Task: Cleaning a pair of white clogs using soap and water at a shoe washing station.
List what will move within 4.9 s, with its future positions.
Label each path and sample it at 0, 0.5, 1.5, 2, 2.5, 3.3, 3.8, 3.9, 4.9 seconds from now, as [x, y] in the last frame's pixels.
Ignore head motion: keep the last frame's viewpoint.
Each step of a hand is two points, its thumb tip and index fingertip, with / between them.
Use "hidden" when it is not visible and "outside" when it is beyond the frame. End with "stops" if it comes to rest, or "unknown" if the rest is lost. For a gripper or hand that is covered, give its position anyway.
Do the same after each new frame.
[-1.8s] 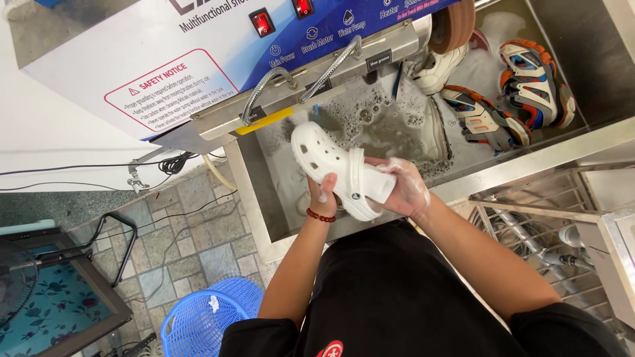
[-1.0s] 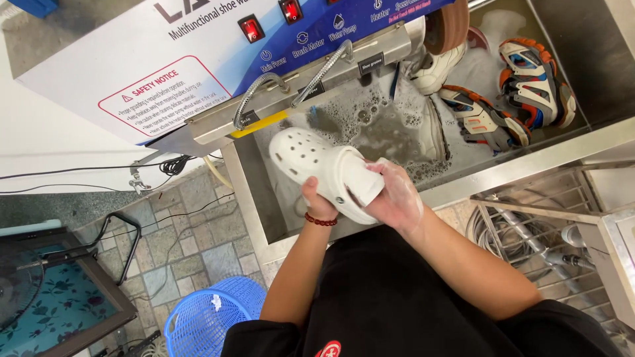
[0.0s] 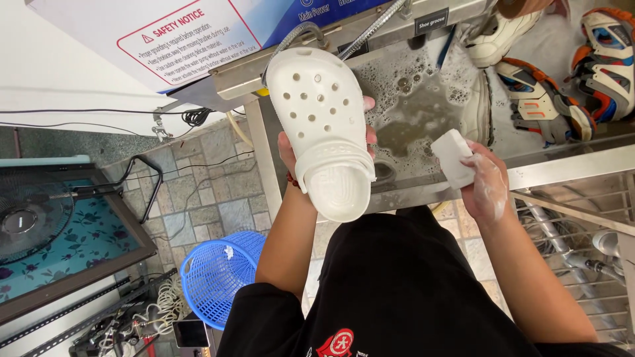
white clog: [322, 129] [373, 138] [503, 84] [491, 82] [448, 104] outside outside outside outside
white sponge: [453, 159] [474, 165] [514, 127] hidden hidden [459, 108] stops
left hand: [277, 132]/[342, 89] [372, 151]/[365, 101] [461, 64]/[510, 52] [438, 65]/[482, 50] [407, 80]/[452, 76] [581, 45]/[568, 57] [427, 139]/[427, 139] [415, 141]/[414, 142] [399, 151]/[399, 151]
right hand: [467, 159]/[452, 140] [486, 168]/[479, 148] [518, 131]/[509, 119] [510, 125]/[496, 116] [445, 136]/[438, 129] outside outside outside outside

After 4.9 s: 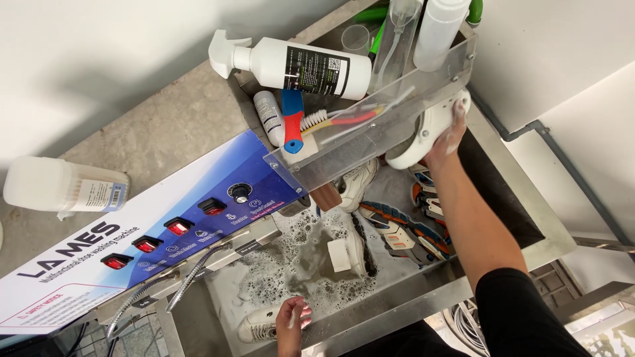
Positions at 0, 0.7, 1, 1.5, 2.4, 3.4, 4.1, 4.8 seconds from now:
white clog: [427, 131] [404, 148] [403, 149] [409, 143] [424, 134] [474, 111] [590, 306] outside
left hand: [300, 303]/[303, 300] [299, 300]/[302, 299] [305, 297]/[307, 296] [303, 297]/[306, 296] [303, 296]/[306, 295] [304, 291]/[307, 291] [313, 276]/[311, 271] outside
right hand: [457, 104]/[440, 86] [419, 128]/[425, 116] [409, 134]/[408, 121] [411, 135]/[446, 115] [440, 113]/[428, 104] [498, 96]/[487, 79] outside/[634, 290] outside

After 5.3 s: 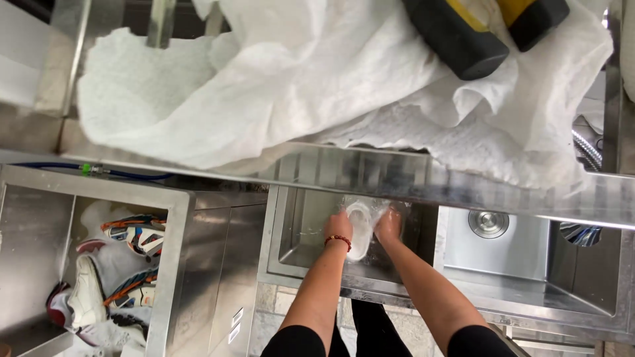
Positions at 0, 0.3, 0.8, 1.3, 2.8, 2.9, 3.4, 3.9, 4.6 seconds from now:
white clog: [360, 226] [360, 231] [361, 228] [351, 227] [343, 229] [343, 221] [343, 202] [342, 195] [338, 210]
left hand: [344, 220]/[344, 218] [349, 222]/[344, 216] [360, 223]/[353, 222] [326, 195]/[328, 201] [322, 200]/[318, 207] [319, 201]/[316, 203] [321, 184]/[317, 178] [331, 180]/[322, 165] [318, 196]/[303, 181]
right hand: [384, 205]/[381, 209] [371, 231]/[375, 224] [377, 212]/[375, 220] [352, 231]/[352, 226] [338, 256]/[334, 244] [350, 252]/[347, 238] [375, 232]/[373, 228] [373, 231]/[370, 210] [355, 235]/[371, 205]

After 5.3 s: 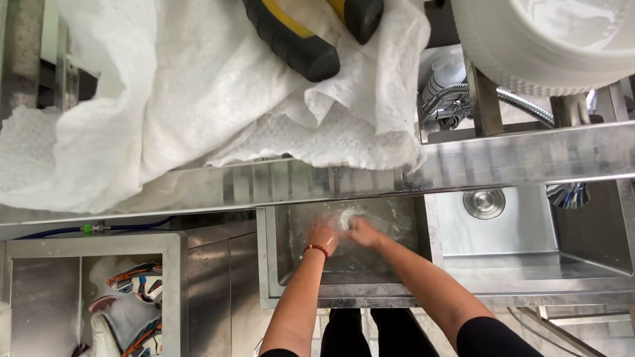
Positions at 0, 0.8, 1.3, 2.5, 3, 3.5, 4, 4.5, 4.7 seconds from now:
white clog: [343, 222] [346, 232] [346, 226] [464, 212] [444, 223] [468, 223] [457, 237] [476, 234] [477, 230]
left hand: [346, 231]/[337, 210] [346, 254]/[334, 219] [324, 214]/[324, 202] [408, 231]/[404, 229] [455, 241]/[454, 237] [475, 248]/[458, 207] [454, 253]/[446, 235] [481, 263]/[457, 218] [485, 254]/[454, 216]
right hand: [341, 230]/[340, 223] [353, 218]/[358, 223] [353, 214]/[350, 219] [477, 213]/[477, 207] [454, 218]/[463, 201] [474, 223]/[459, 219] [453, 237]/[450, 236] [484, 235]/[490, 231] [491, 226]/[481, 222]

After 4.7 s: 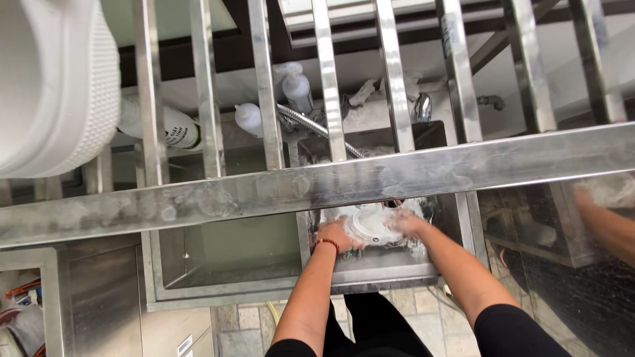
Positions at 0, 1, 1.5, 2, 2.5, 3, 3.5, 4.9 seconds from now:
white clog: [369, 225] [368, 222] [368, 229] [366, 230] [356, 231] [357, 233] [360, 229] [368, 234]
left hand: [362, 249]/[344, 214] [324, 202]/[329, 200] [331, 206]/[354, 217] [327, 204]/[339, 204] [318, 209]/[330, 205] [329, 210]/[338, 210] [346, 211]/[340, 208] [313, 220]/[311, 211]
right hand: [388, 219]/[382, 215] [393, 211]/[385, 218] [393, 211]/[395, 203] [398, 206]/[402, 198] [369, 227]/[371, 209] [359, 243]/[367, 219] [357, 224]/[362, 207] [373, 258]/[372, 231]

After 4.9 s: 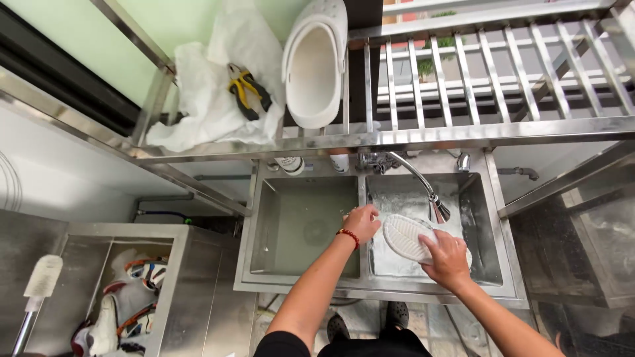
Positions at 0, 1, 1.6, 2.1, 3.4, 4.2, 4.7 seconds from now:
white clog: [419, 241] [433, 243] [427, 235] [405, 236] [413, 225] [419, 254] [398, 240]
white clog: [315, 61] [306, 18] [287, 26] [249, 198] [335, 237] [333, 242] [326, 248]
left hand: [377, 222]/[376, 217] [283, 46]/[269, 26] [265, 54]/[228, 5] [262, 246]/[244, 221] [328, 282]/[305, 240] [330, 278]/[305, 250] [320, 265]/[303, 250]
right hand: [422, 264]/[422, 235] [433, 274]/[449, 241] [428, 265]/[442, 232] [429, 236]/[406, 235] [445, 245]/[388, 233] [443, 268]/[401, 262] [432, 248]/[380, 245]

